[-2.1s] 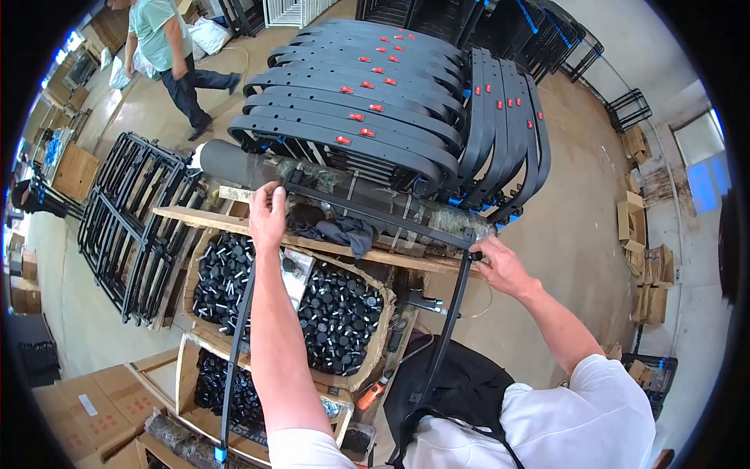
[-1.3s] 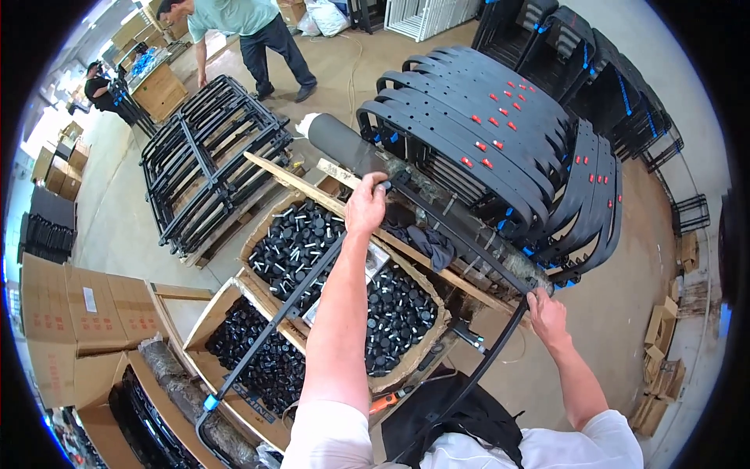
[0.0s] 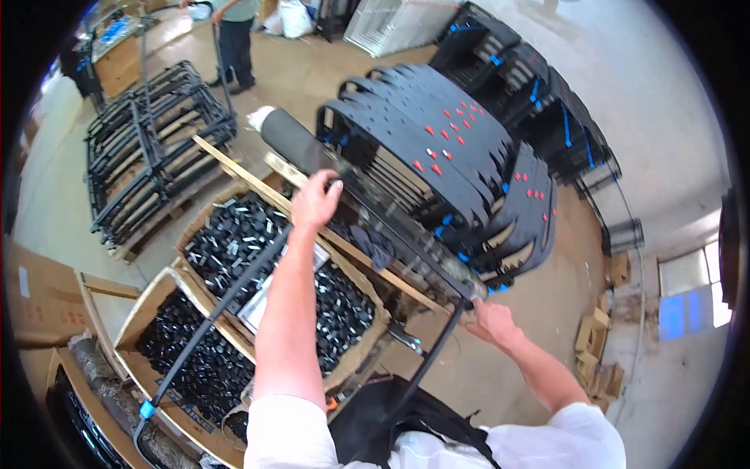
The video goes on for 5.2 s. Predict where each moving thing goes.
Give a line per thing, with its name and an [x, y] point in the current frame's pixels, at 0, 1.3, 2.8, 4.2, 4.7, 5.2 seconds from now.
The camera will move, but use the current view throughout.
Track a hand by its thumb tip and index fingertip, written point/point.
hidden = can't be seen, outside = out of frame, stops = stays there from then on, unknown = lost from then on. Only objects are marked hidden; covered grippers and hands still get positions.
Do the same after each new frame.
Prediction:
black threaded foot knob: hidden hidden [239, 215] [271, 379] [304, 446] [316, 453]
black threaded foot knob: hidden hidden hidden [277, 330] [212, 304] [205, 299]
left hand: [335, 187]/[332, 176] [320, 183]/[301, 158] [247, 218]/[243, 210] [286, 381]/[271, 369] [311, 445]/[300, 430] [327, 458]/[312, 445]
right hand: [468, 322]/[479, 310] [463, 306]/[475, 305] [459, 308]/[469, 305] [281, 343]/[271, 331] [225, 307]/[208, 303] [210, 305]/[203, 294]

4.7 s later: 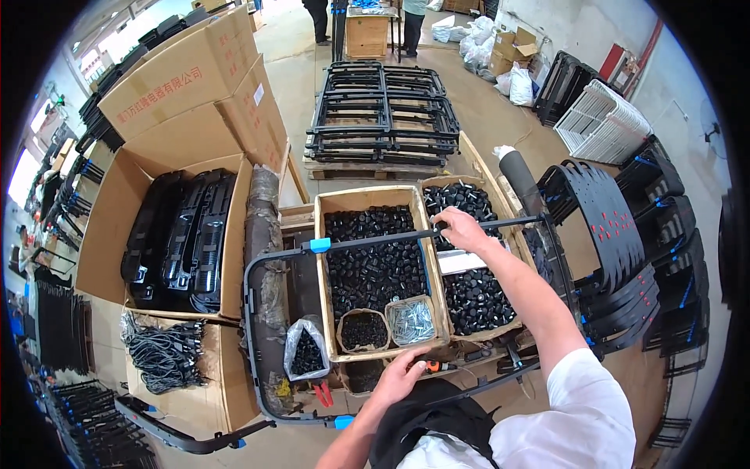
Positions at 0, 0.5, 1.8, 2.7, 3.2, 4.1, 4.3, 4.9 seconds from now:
black threaded foot knob: [418, 361] [416, 377] [459, 395] [464, 385] stops
black threaded foot knob: [439, 225] [434, 221] [420, 219] [433, 224] [432, 224] [441, 221] [436, 220] [433, 220]
left hand: [426, 363]/[428, 346] [422, 385]/[418, 369] [466, 405]/[475, 392] [472, 390]/[472, 384] [473, 393]/[472, 378] [469, 395]/[467, 380] [465, 393]/[473, 379] [469, 396]/[467, 374]
right hand: [447, 233]/[437, 223] [434, 226]/[434, 217] [415, 217]/[420, 212] [428, 217]/[436, 212] [429, 220]/[439, 209] [448, 221]/[445, 216] stops

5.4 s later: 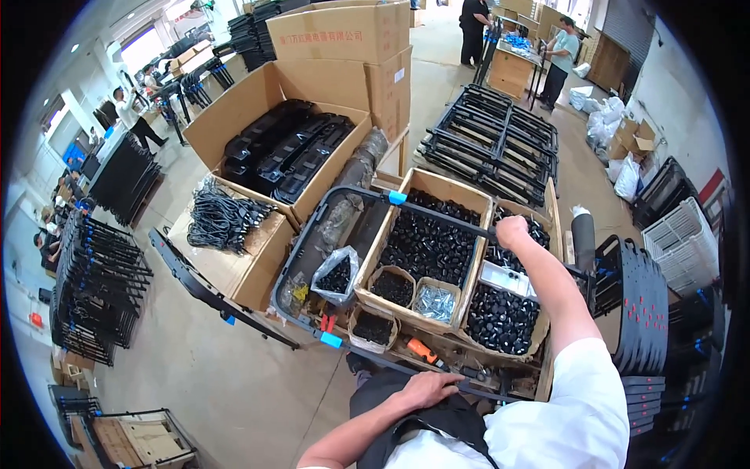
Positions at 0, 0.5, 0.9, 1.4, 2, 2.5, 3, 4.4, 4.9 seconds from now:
black power cord: hidden hidden hidden hidden [216, 240] [166, 207] [138, 184] [372, 351] [362, 361]
left hand: [455, 394]/[457, 379] [449, 390]/[456, 378] [433, 369]/[447, 346] [232, 241]/[228, 245] [218, 238]/[221, 245] [167, 202]/[177, 201] [128, 167]/[144, 157] [358, 365]/[360, 375] [352, 363]/[345, 378]
right hand: [499, 237]/[500, 235] [492, 231]/[494, 220] [481, 258]/[488, 242] [458, 384]/[472, 380] [471, 405]/[485, 389] [477, 399]/[483, 389] [469, 398]/[473, 386] [422, 338]/[406, 333] [483, 274]/[472, 275]

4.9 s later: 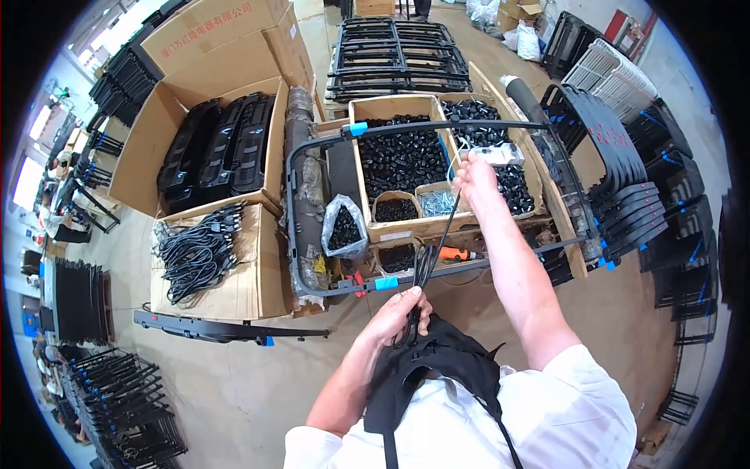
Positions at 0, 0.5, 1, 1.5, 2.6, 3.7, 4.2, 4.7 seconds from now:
black power cord: [422, 281] [421, 315] [423, 317] [390, 331] [359, 326] [355, 323] [350, 320] [351, 314]
left hand: [418, 287]/[421, 305] [409, 344]/[403, 342] [384, 309]/[385, 300] [362, 326]/[357, 325] [347, 299]/[357, 301] [343, 300]/[352, 301] [338, 302]/[342, 303] [367, 340]/[365, 329]
right hand: [472, 150]/[463, 156] [465, 182]/[457, 196] [434, 315]/[435, 333] [398, 329]/[402, 338] [366, 319]/[369, 331] [360, 318]/[363, 331] [353, 316]/[353, 328] [343, 300]/[337, 306]

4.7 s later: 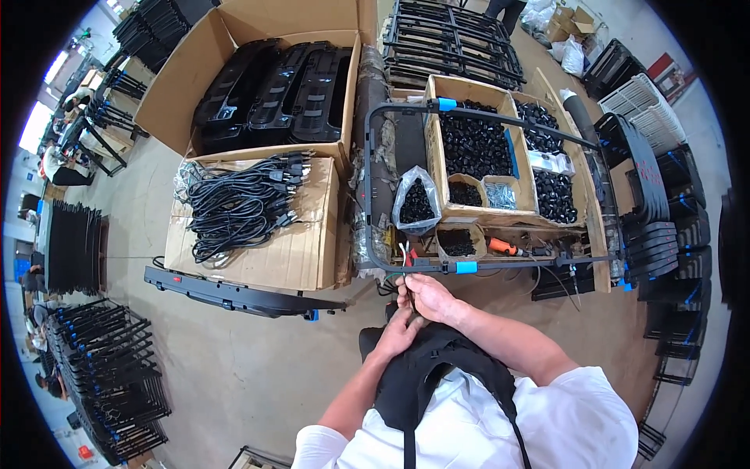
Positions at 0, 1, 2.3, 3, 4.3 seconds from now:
black power cord: [409, 293] [400, 281] [396, 262] [404, 270] [409, 278]
small black cord clip: hidden hidden hidden [417, 203] [437, 298]
left hand: [420, 322]/[417, 311] [397, 312]/[402, 312] [403, 280]/[408, 281] stops
right hand: [406, 278]/[398, 284] [411, 204]/[404, 216] [377, 222]/[385, 224] [424, 207]/[424, 208] [441, 297]/[435, 300]

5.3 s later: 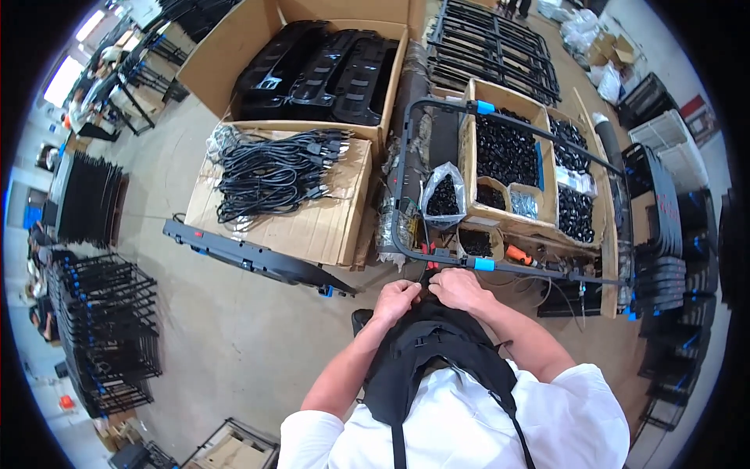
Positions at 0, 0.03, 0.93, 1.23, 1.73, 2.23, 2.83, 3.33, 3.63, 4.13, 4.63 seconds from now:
black power cord: [423, 279] [422, 277] [416, 276] [415, 277] [412, 278] [413, 277] [416, 282] [418, 279] [417, 276] [411, 276] [409, 270]
small black cord clip: [428, 283] [427, 280] [419, 275] [417, 276] [414, 279] [414, 278] [413, 290] [417, 287] [417, 283] stops
red-handled pliers: [429, 253] [429, 253] hidden hidden hidden hidden [425, 256] [446, 292] [438, 299] [434, 300] [436, 306]
left hand: [418, 286]/[420, 294] [417, 286]/[418, 291] [418, 282]/[417, 278] [416, 283]/[417, 281] [414, 282]/[419, 283] [414, 283]/[417, 284] [413, 293]/[415, 296] [418, 289]/[423, 291] [418, 284]/[423, 287] [412, 283]/[418, 288] [410, 281]/[416, 281]
right hand: [435, 287]/[436, 286] [433, 286]/[432, 283] [428, 274]/[421, 267] [426, 275]/[419, 269] [420, 280]/[413, 277] [418, 281]/[418, 277] [429, 274]/[440, 258] [443, 307]/[448, 299] [445, 318]/[446, 292] [439, 321]/[440, 288] [439, 329]/[442, 289]

